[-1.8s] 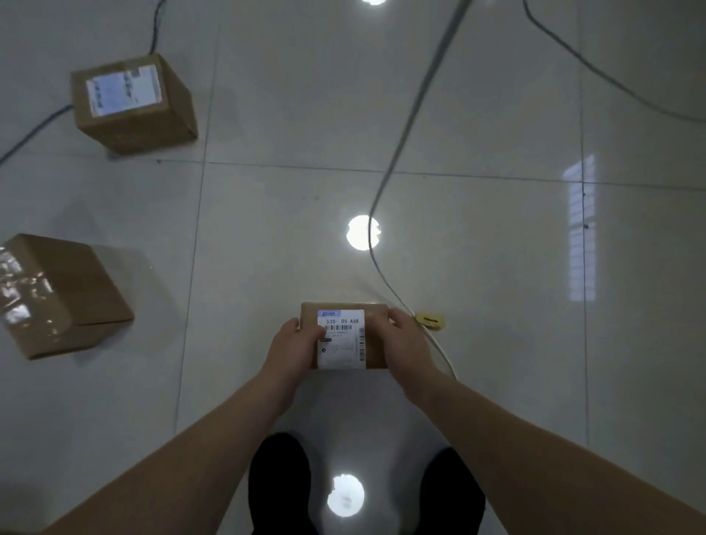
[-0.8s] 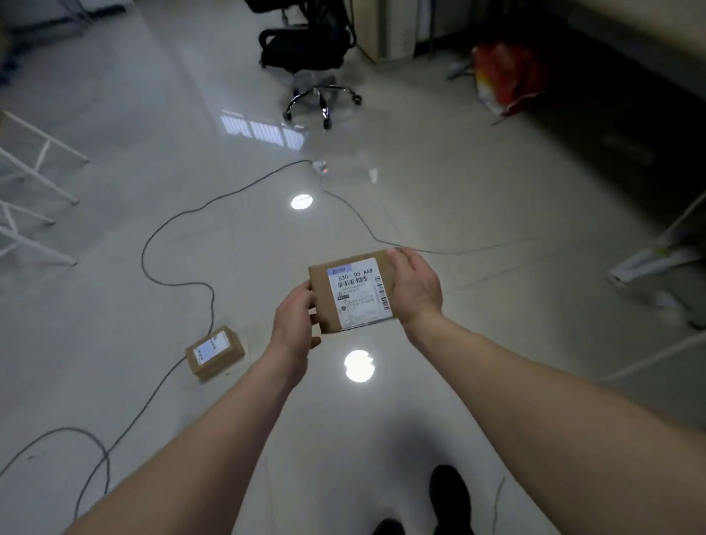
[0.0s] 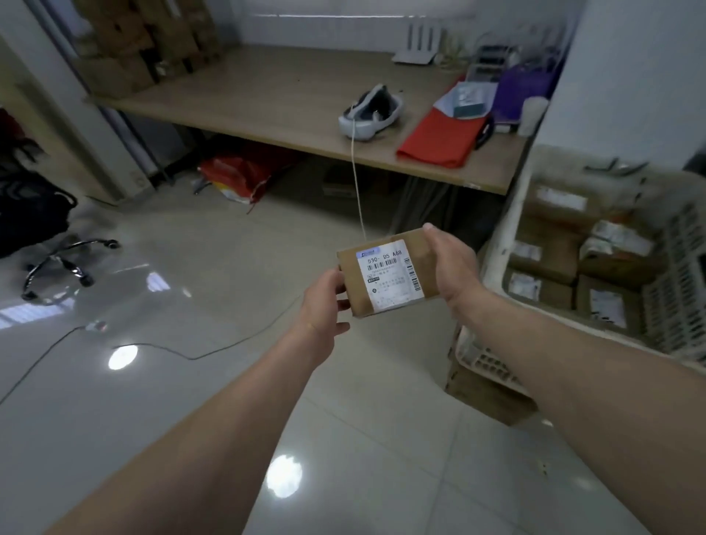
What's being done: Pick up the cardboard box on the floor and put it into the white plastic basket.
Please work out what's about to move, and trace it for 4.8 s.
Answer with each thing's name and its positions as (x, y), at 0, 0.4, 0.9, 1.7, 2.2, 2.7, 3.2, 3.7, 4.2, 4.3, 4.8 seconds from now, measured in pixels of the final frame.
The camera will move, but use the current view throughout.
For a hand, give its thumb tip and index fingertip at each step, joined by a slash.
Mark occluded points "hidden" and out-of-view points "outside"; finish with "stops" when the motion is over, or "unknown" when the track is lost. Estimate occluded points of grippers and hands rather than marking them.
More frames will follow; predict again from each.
small cardboard box with white label and blue corner logo: (388, 272) (598, 205) outside outside outside outside outside outside outside outside outside
left hand: (343, 276)/(364, 275) (528, 199)/(558, 198) outside outside outside outside outside outside outside outside outside
right hand: (422, 223)/(408, 242) (681, 141)/(618, 186) outside outside outside outside outside outside outside outside outside

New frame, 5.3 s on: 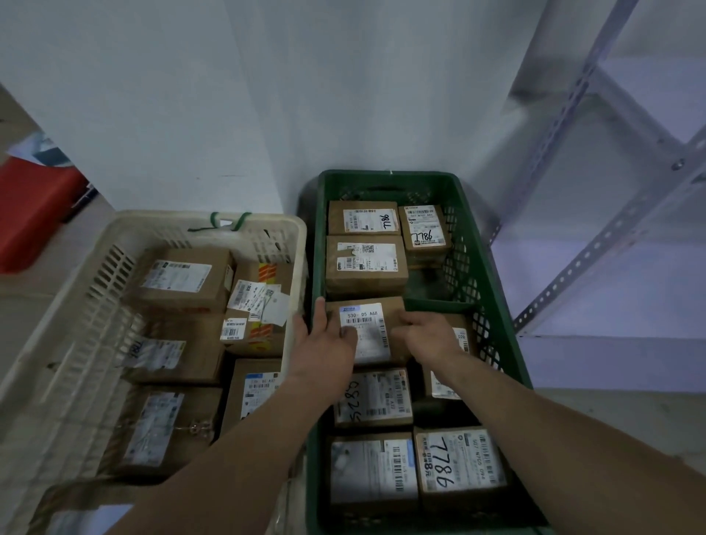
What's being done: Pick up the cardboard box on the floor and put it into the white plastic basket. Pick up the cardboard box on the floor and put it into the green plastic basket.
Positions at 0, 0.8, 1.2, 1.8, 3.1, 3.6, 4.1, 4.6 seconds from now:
small cardboard box with white label and blue corner logo: (366, 332) (365, 335) (371, 347) (363, 414) hidden hidden hidden hidden
left hand: (337, 363)/(344, 323) (336, 377)/(346, 323) (342, 397)/(332, 331) outside/(146, 446) unknown
right hand: (387, 332)/(394, 315) (383, 346)/(389, 320) (391, 329)/(407, 306) (293, 397)/(327, 349) unknown

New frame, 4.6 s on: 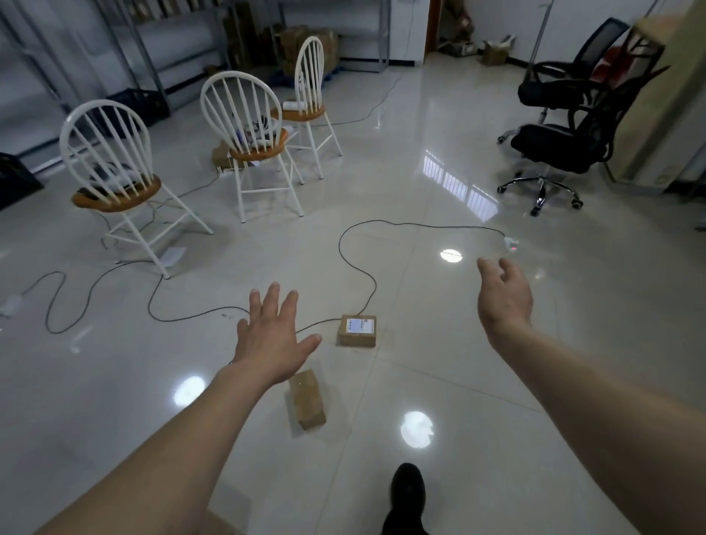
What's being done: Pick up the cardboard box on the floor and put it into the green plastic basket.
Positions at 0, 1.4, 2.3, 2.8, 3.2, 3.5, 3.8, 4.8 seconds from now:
taped cardboard box with wide bluish-white label: (357, 330) (357, 330) (360, 312) (392, 249) (477, 201) (580, 184) outside hidden
left hand: (317, 330)/(290, 287) (350, 306)/(334, 300) (349, 307)/(345, 307) (376, 236)/(374, 239) (445, 187)/(450, 189) (540, 155)/(542, 167) outside unknown
right hand: (483, 257)/(501, 256) (389, 285)/(397, 288) (378, 292)/(373, 300) (422, 232)/(413, 241) (530, 179)/(510, 189) (677, 143)/(631, 174) outside unknown

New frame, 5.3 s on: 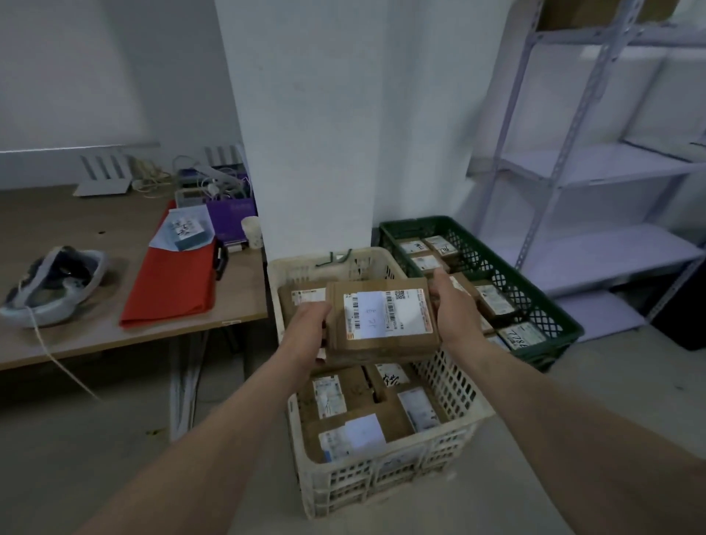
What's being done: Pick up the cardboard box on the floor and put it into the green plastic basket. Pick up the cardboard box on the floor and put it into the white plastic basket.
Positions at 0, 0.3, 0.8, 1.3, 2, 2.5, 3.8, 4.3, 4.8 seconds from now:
taped cardboard box with wide bluish-white label: (382, 319) (359, 329) (347, 367) (338, 383) (337, 388) (337, 388) hidden hidden hidden
left hand: (331, 302)/(339, 311) (329, 309)/(336, 322) (323, 341)/(317, 359) (321, 359)/(312, 366) (300, 309)/(307, 316) (242, 387)/(232, 394) unknown
right hand: (438, 264)/(408, 294) (391, 285)/(378, 310) (365, 325)/(362, 351) (355, 350)/(352, 364) (368, 278)/(359, 289) (345, 307)/(334, 310) unknown

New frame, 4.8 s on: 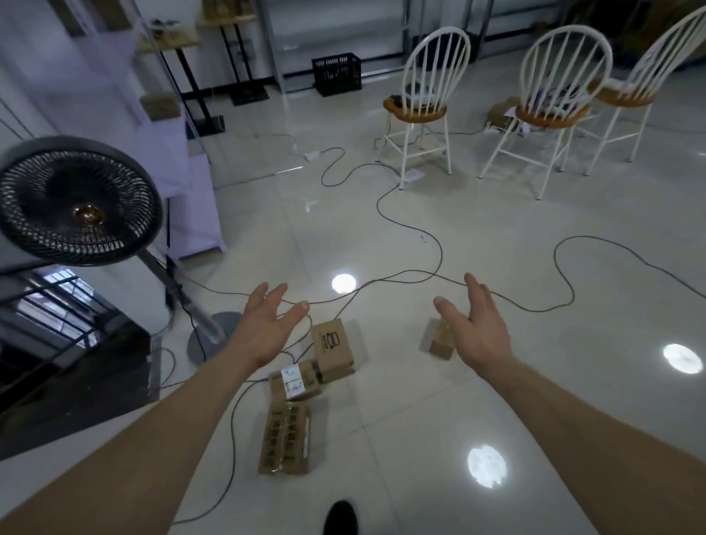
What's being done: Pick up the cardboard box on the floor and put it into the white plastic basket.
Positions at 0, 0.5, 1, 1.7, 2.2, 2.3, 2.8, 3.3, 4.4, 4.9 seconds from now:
cardboard box with black bear logo and 7786 label: (332, 349) (332, 349) (332, 349) (332, 347) (350, 356) (354, 360) (352, 361) (352, 363) (352, 350) (347, 368)
left hand: (304, 301)/(285, 281) (322, 281)/(309, 271) (323, 297)/(316, 294) (328, 334)/(325, 334) (344, 339)/(349, 335) (338, 341)/(332, 335) (346, 354)/(349, 355) (337, 358)/(335, 357) (332, 353)/(333, 357) (333, 348)/(339, 353)
right hand: (437, 296)/(467, 272) (413, 277)/(434, 276) (379, 288)/(395, 290) (350, 328)/(362, 327) (364, 337)/(361, 351) (365, 336)/(362, 348) (368, 342)/(368, 350) (358, 345)/(368, 351) (347, 339)/(351, 322) (350, 336)/(349, 344)

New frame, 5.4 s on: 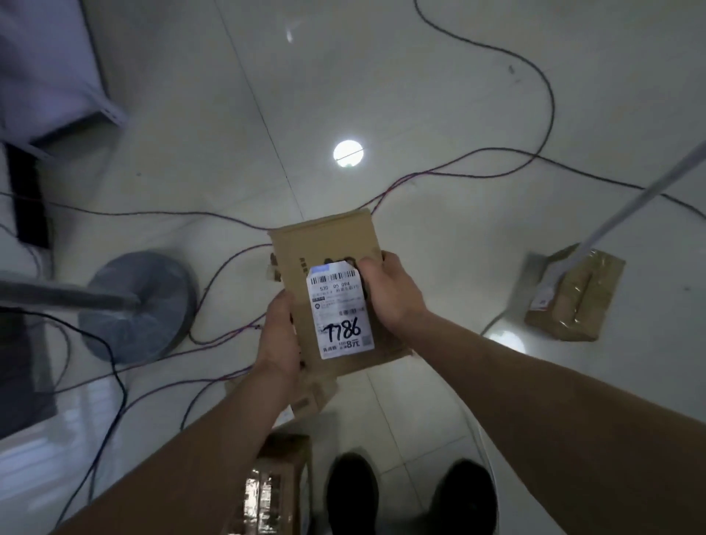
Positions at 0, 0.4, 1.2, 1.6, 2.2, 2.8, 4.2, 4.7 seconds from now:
cardboard box with black bear logo and 7786 label: (336, 295) (586, 234) hidden hidden hidden hidden hidden hidden
left hand: (296, 296)/(324, 310) (519, 195)/(551, 243) unknown
right hand: (363, 255)/(369, 259) outside/(652, 182) unknown

